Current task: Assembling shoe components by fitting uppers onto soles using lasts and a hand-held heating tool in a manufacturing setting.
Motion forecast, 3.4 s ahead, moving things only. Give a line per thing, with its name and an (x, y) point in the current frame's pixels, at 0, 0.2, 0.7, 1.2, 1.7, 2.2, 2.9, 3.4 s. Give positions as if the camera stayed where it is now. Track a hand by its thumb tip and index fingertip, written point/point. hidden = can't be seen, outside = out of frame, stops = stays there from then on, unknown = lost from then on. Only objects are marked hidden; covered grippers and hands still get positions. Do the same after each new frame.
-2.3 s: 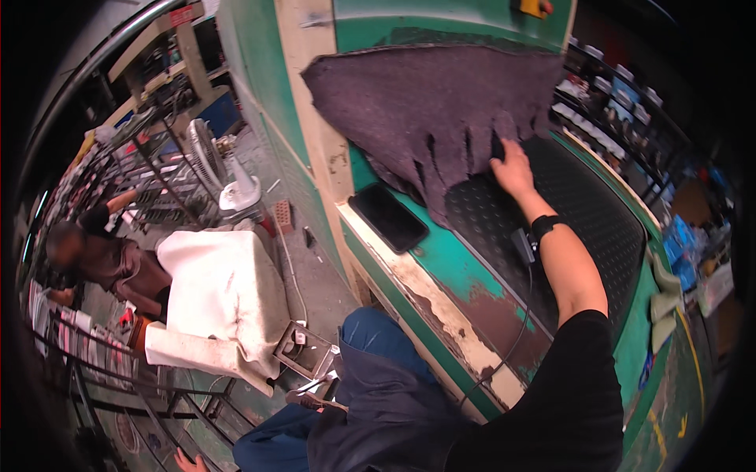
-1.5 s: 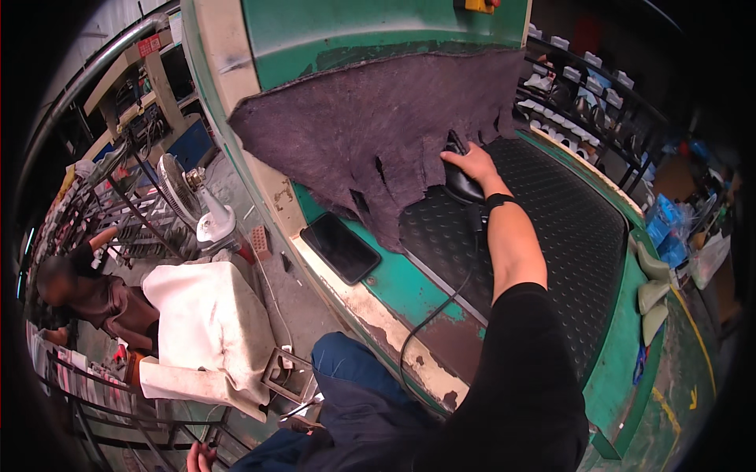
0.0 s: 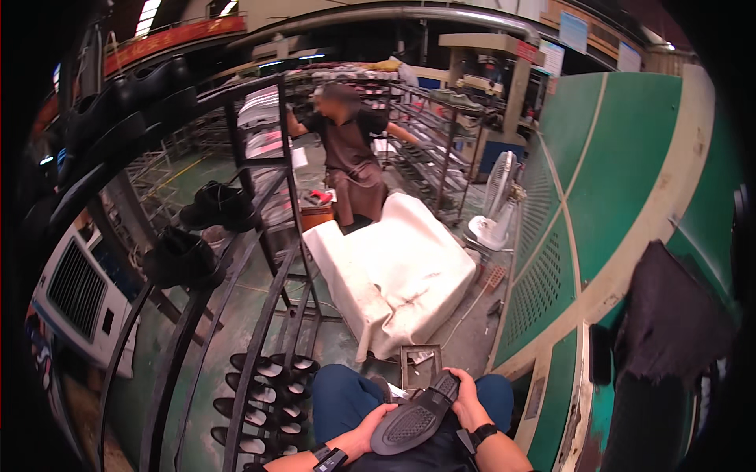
black leather shoe: (415, 417) (410, 427) (394, 424) (403, 424) (414, 414) (415, 410) (361, 392) (298, 447)
left hand: (394, 405)/(410, 407) (399, 415)/(407, 408) (425, 364)/(433, 369) (417, 371)/(427, 372) (406, 408)/(419, 408) (404, 431)/(397, 381) (342, 431)/(297, 384) (296, 429)/(287, 424)
right hand: (452, 369)/(443, 369) (442, 376)/(432, 375) (427, 370)/(416, 371) (431, 368)/(417, 369) (448, 347)/(426, 356) (441, 367)/(426, 372) (377, 369)/(354, 381) (359, 400)/(348, 399)

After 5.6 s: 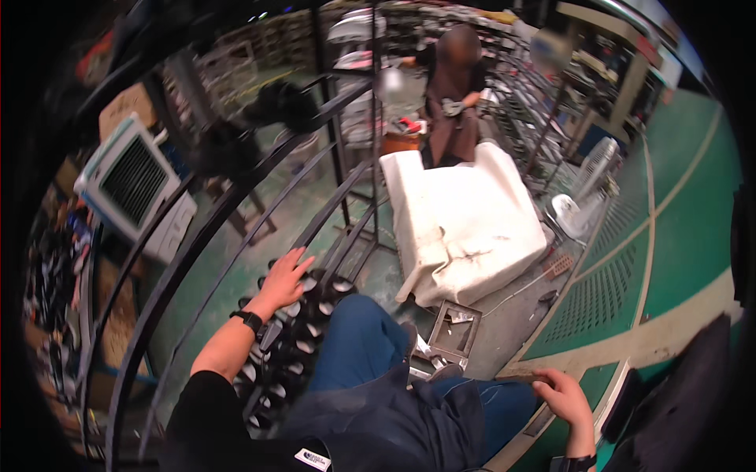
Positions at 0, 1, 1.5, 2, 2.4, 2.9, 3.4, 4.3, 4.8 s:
left hand: (299, 285)/(311, 261) (288, 286)/(294, 275) stops
right hand: (542, 384)/(539, 371) (522, 409)/(522, 390) (523, 410)/(524, 390) (523, 408)/(522, 390) (523, 409)/(523, 389) (522, 409)/(522, 390) (523, 410)/(523, 390) (523, 410)/(522, 393) (516, 414)/(520, 393)

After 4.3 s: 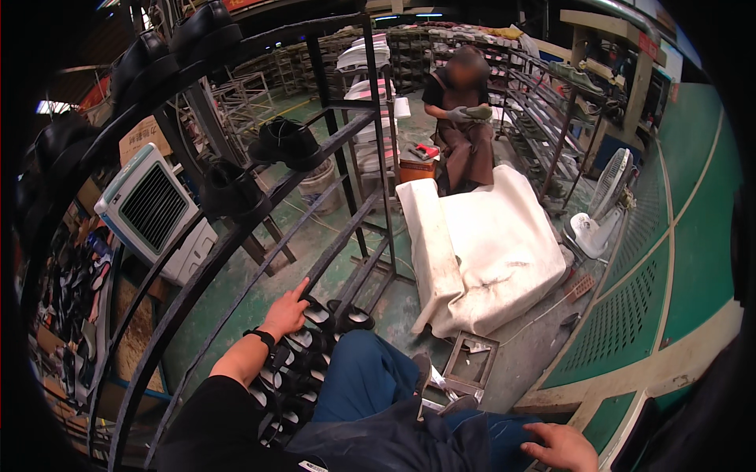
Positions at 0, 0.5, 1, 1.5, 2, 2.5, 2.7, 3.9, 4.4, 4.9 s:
left hand: (300, 316)/(305, 308) (299, 316)/(305, 308) (297, 316)/(303, 308) (298, 315)/(304, 308) (298, 316)/(303, 308) (297, 317)/(302, 309) (300, 316)/(306, 307) (304, 311)/(315, 291) (295, 308)/(306, 291) (289, 305)/(300, 287)
right hand: (529, 446)/(531, 427) (522, 449)/(528, 427) (524, 447)/(529, 426) (522, 449)/(527, 427) (521, 450)/(527, 428) (520, 449)/(526, 427) (523, 452)/(528, 433) (511, 441)/(516, 428) stops

